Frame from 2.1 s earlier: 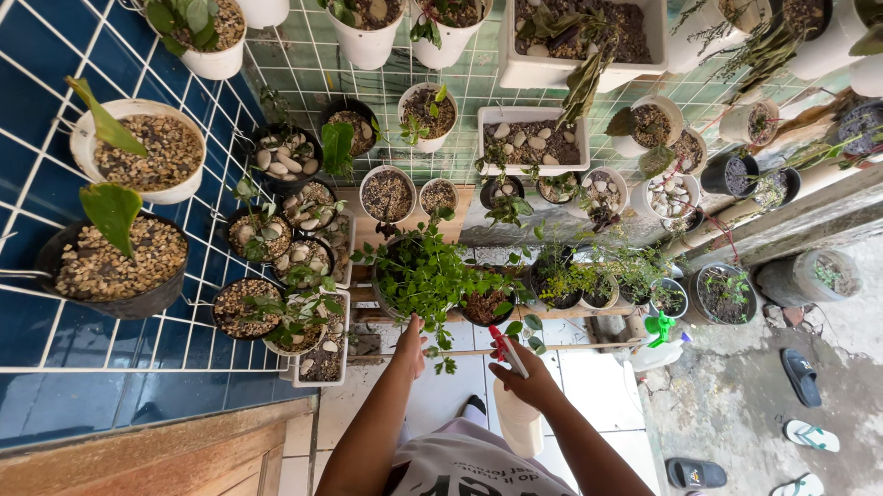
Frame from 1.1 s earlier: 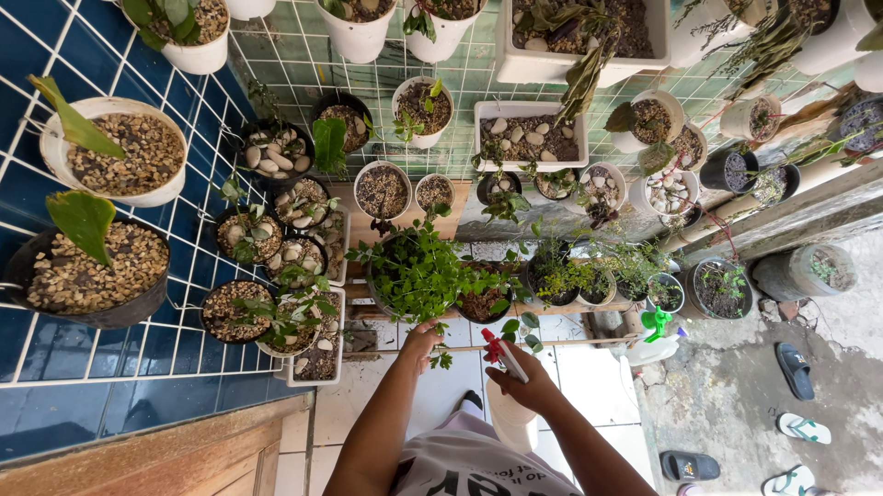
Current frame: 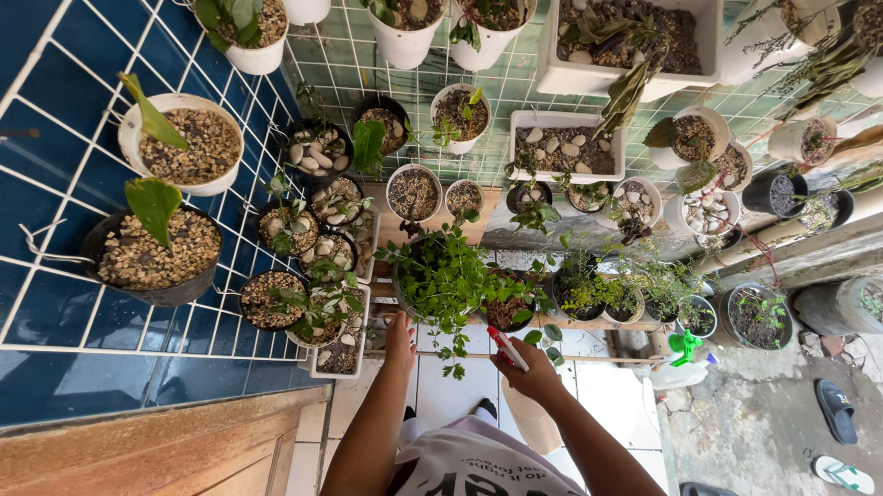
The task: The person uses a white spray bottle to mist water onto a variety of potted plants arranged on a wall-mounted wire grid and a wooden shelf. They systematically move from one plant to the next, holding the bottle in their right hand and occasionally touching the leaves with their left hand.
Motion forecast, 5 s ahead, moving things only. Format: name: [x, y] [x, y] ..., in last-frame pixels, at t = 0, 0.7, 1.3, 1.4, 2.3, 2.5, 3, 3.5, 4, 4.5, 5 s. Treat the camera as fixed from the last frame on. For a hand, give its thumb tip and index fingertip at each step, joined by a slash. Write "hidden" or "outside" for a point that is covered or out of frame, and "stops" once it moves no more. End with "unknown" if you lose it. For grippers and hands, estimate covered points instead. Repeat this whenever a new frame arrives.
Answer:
white spray bottle with red nozzle: [526, 401] [518, 388] [512, 386] [512, 384] [526, 382] [529, 381] [531, 383] [529, 395] [537, 430] [552, 447] [593, 446]
left hand: [402, 308]/[404, 308] [395, 309]/[398, 307] [392, 309]/[397, 307] [391, 310]/[396, 307] [394, 307]/[402, 303] [399, 305]/[407, 301] [407, 300]/[415, 295] [407, 303]/[417, 298] [429, 313]/[441, 309] [459, 318]/[470, 314] [507, 321]/[514, 318]
right hand: [491, 359]/[499, 358] [479, 349]/[485, 334] [475, 342]/[479, 326] [475, 342]/[480, 330] [498, 334]/[504, 319] [500, 333]/[510, 334] [506, 333]/[515, 333] [515, 348]/[519, 340] [531, 378]/[541, 372] [552, 395]/[556, 389] [580, 392]/[578, 385]

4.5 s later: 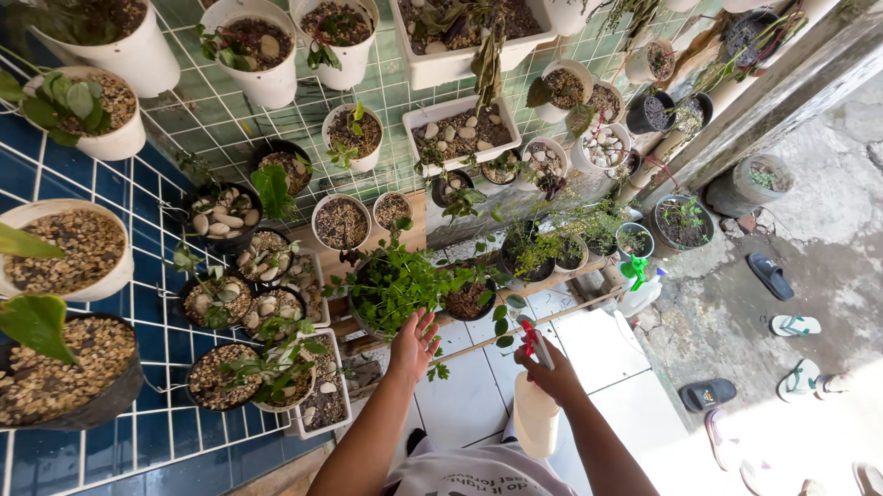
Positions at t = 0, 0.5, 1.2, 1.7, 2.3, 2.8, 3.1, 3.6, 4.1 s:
white spray bottle with red nozzle: [535, 400] [570, 384] [599, 361] [604, 348] [610, 343] [620, 339] [623, 336] [621, 332] [597, 330]
left hand: [413, 315]/[423, 309] [460, 302]/[466, 297] [489, 302]/[492, 298] [503, 301]/[501, 302] [515, 299]/[516, 307] [528, 305]/[524, 310] [519, 281]/[529, 286] [506, 257]/[520, 259] [490, 246]/[502, 251]
right hand: [519, 353]/[522, 347] [542, 340]/[540, 335] [572, 321]/[571, 325] [579, 316]/[572, 312] [593, 324]/[577, 308] [611, 299]/[594, 304] [609, 300]/[596, 304] [603, 302]/[599, 306] [575, 305]/[574, 306]

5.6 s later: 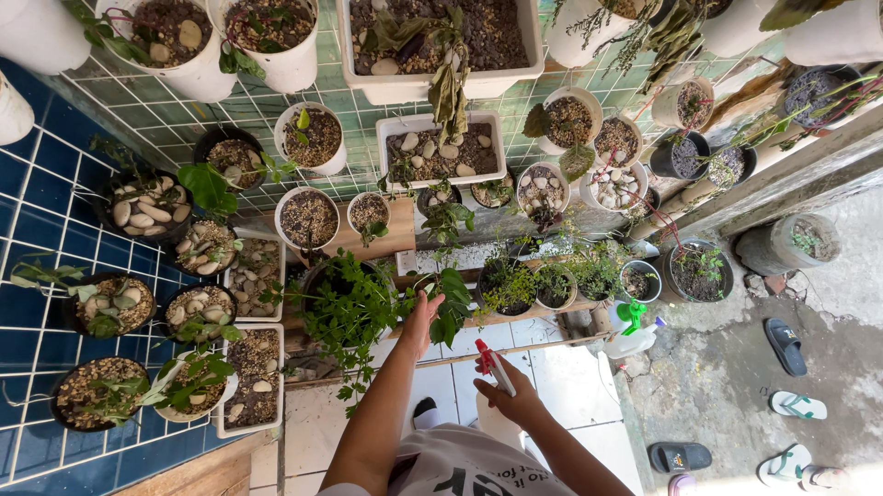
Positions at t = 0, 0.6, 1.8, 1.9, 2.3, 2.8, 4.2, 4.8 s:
left hand: [421, 292]/[445, 294] [417, 288]/[442, 290] [433, 300]/[433, 298] [440, 304]/[433, 293] [439, 316]/[433, 293] [433, 321]/[427, 296] stops

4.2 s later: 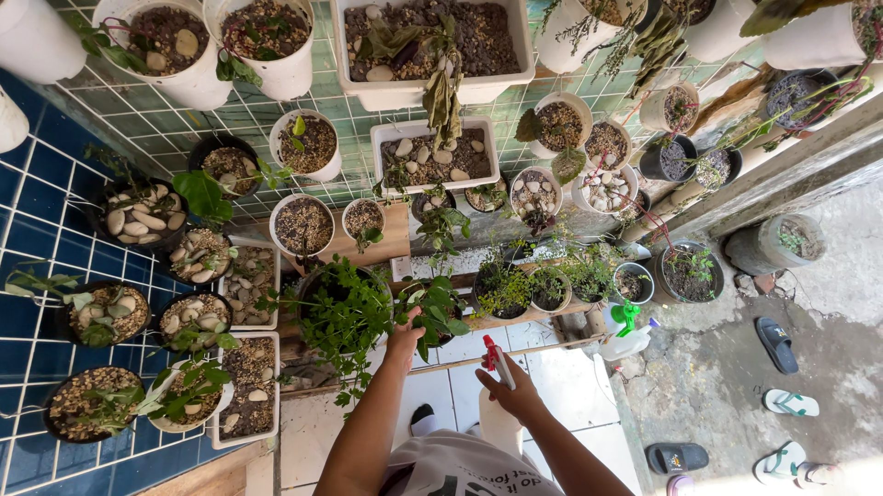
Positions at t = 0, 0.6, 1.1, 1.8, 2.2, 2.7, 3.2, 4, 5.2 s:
white spray bottle with red nozzle: [501, 406] [501, 406] [491, 413] [501, 414] [502, 413] [501, 414] [500, 415] [544, 407] [605, 384]
left hand: [426, 327]/[421, 305] [428, 328]/[424, 305] [428, 329]/[423, 305] [422, 322]/[418, 301] [422, 318]/[416, 296] [425, 318]/[421, 298] [430, 321]/[427, 299] [459, 316]/[452, 300] [501, 287]/[503, 290]
right hand: [478, 371]/[485, 363] [482, 372]/[488, 364] [465, 385]/[470, 371] [484, 375]/[491, 383] [481, 374]/[488, 379] [481, 377]/[486, 380] [479, 382]/[483, 375] [535, 366]/[536, 358] [587, 351]/[586, 338]

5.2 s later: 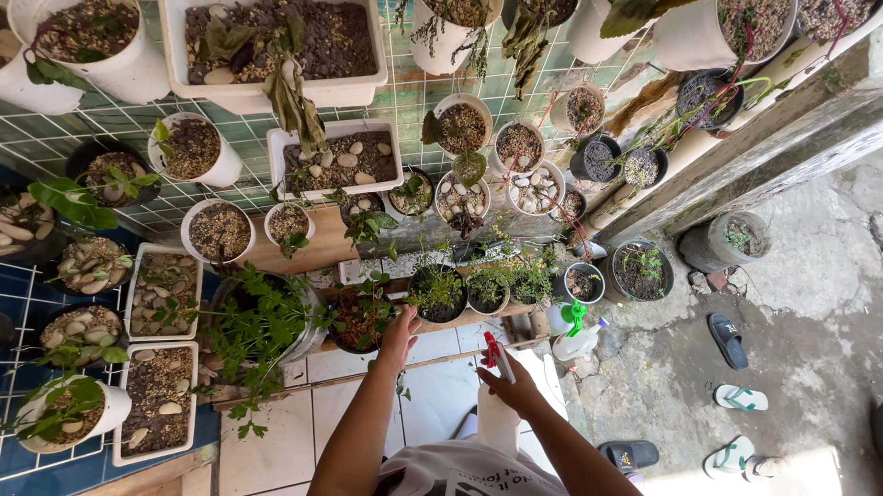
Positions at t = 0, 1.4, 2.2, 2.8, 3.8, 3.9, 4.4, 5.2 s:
white spray bottle with red nozzle: [498, 404] [482, 407] [472, 403] [488, 400] [498, 403] [498, 404] [501, 404] [505, 410]
left hand: [406, 305]/[415, 306] [392, 305]/[402, 305] [385, 305]/[402, 308] [390, 305]/[401, 304] [402, 295]/[411, 289] [402, 296]/[412, 289] [403, 297]/[414, 292] [408, 300]/[420, 295]
right hand: [481, 370]/[484, 356] [458, 372]/[466, 373] [442, 378]/[445, 357] [465, 367]/[471, 358] [479, 373]/[485, 358] [480, 372]/[485, 364] [480, 375]/[487, 360] [486, 381]/[493, 381]

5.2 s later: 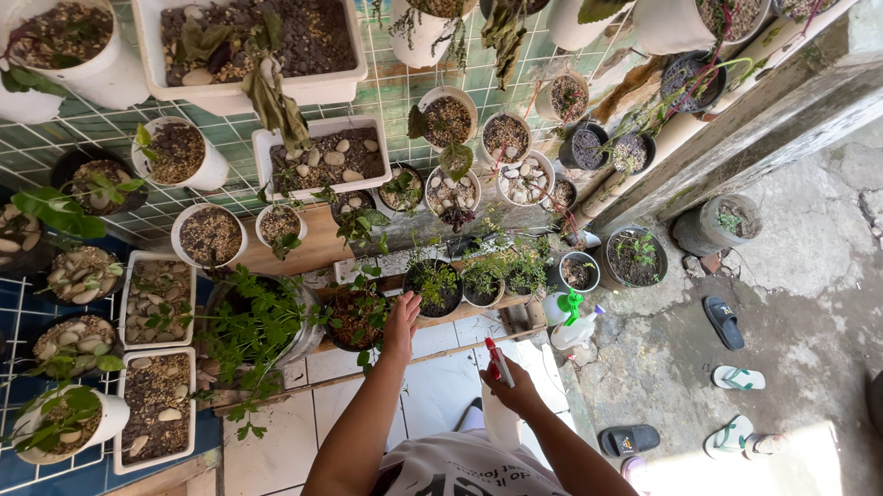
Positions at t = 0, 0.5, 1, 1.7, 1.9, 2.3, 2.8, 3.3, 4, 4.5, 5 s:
white spray bottle with red nozzle: [501, 402] [523, 398] [534, 398] [526, 399] [527, 402] [527, 406] [527, 407] [520, 396] [486, 394] [473, 392] [484, 389]
left hand: [400, 298]/[411, 292] [417, 296]/[428, 291] [433, 296]/[443, 290] [432, 296]/[443, 292] [435, 297]/[446, 293] [441, 300]/[452, 297] [437, 308]/[448, 306] [391, 317]/[390, 310] [383, 335]/[384, 325] [364, 337]/[375, 328] [359, 338]/[365, 338]
right hand: [481, 375]/[488, 374] [511, 358]/[516, 351] [522, 351]/[526, 348] [515, 357]/[520, 359] [516, 360]/[520, 360] [515, 364]/[520, 370] [514, 368]/[519, 372] [500, 353]/[500, 348] [465, 354]/[472, 349] [461, 354]/[463, 354] [465, 344]/[470, 349]

